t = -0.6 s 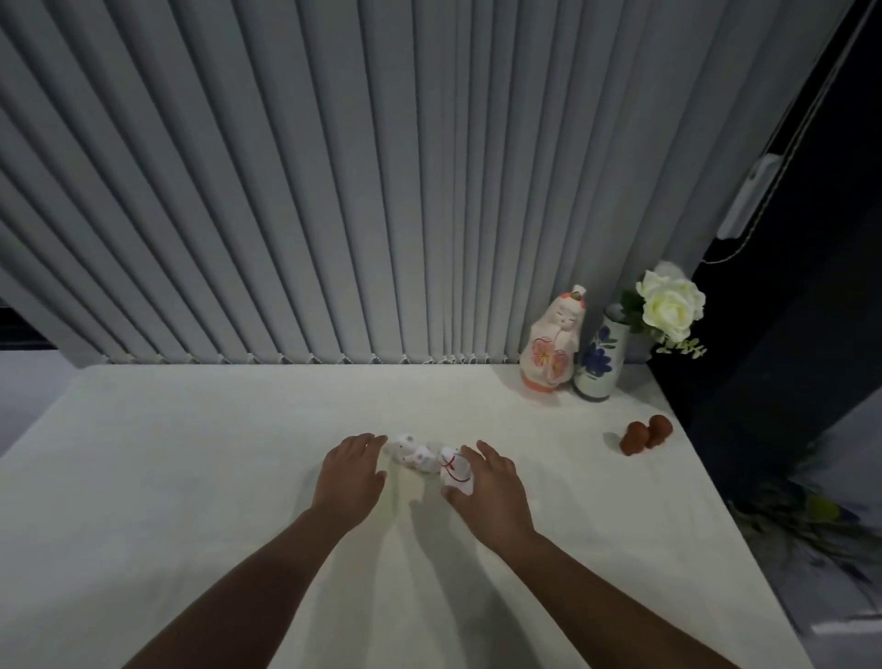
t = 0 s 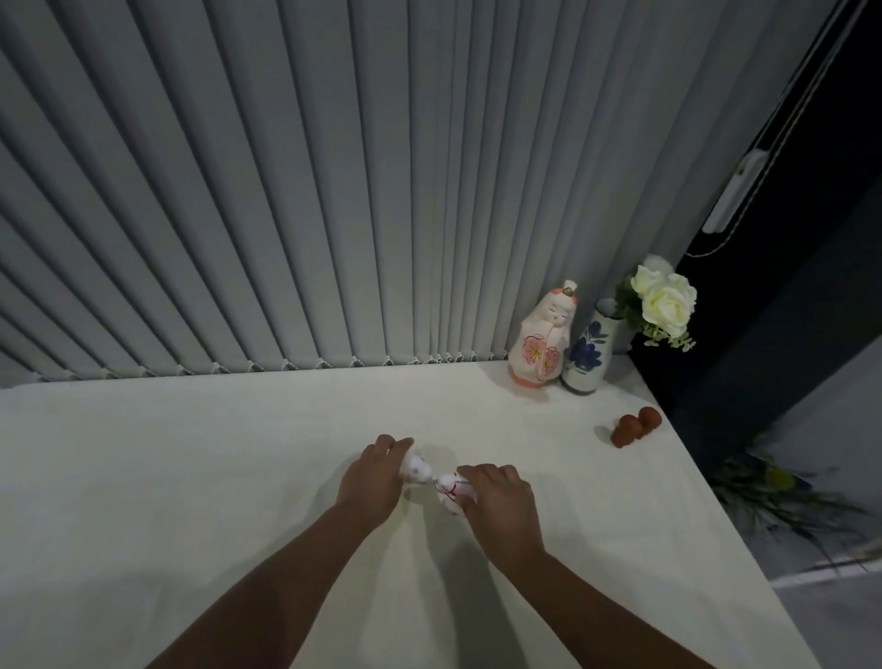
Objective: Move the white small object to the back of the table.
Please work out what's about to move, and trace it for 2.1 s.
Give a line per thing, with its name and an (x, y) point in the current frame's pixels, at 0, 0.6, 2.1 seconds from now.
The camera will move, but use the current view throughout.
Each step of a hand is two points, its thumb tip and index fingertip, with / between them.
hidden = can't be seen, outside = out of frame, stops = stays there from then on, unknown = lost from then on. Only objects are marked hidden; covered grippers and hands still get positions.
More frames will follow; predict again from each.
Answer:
small white figurine with floral spots: (412, 468) (448, 440) (517, 401)
small white figurine with red ribbon: (456, 491) (494, 469) (552, 415)
left hand: (393, 475)/(408, 440) (428, 438)/(442, 421) (498, 396)/(517, 376)
right hand: (460, 494)/(459, 479) (507, 479)/(500, 456) (566, 417)/(561, 391)

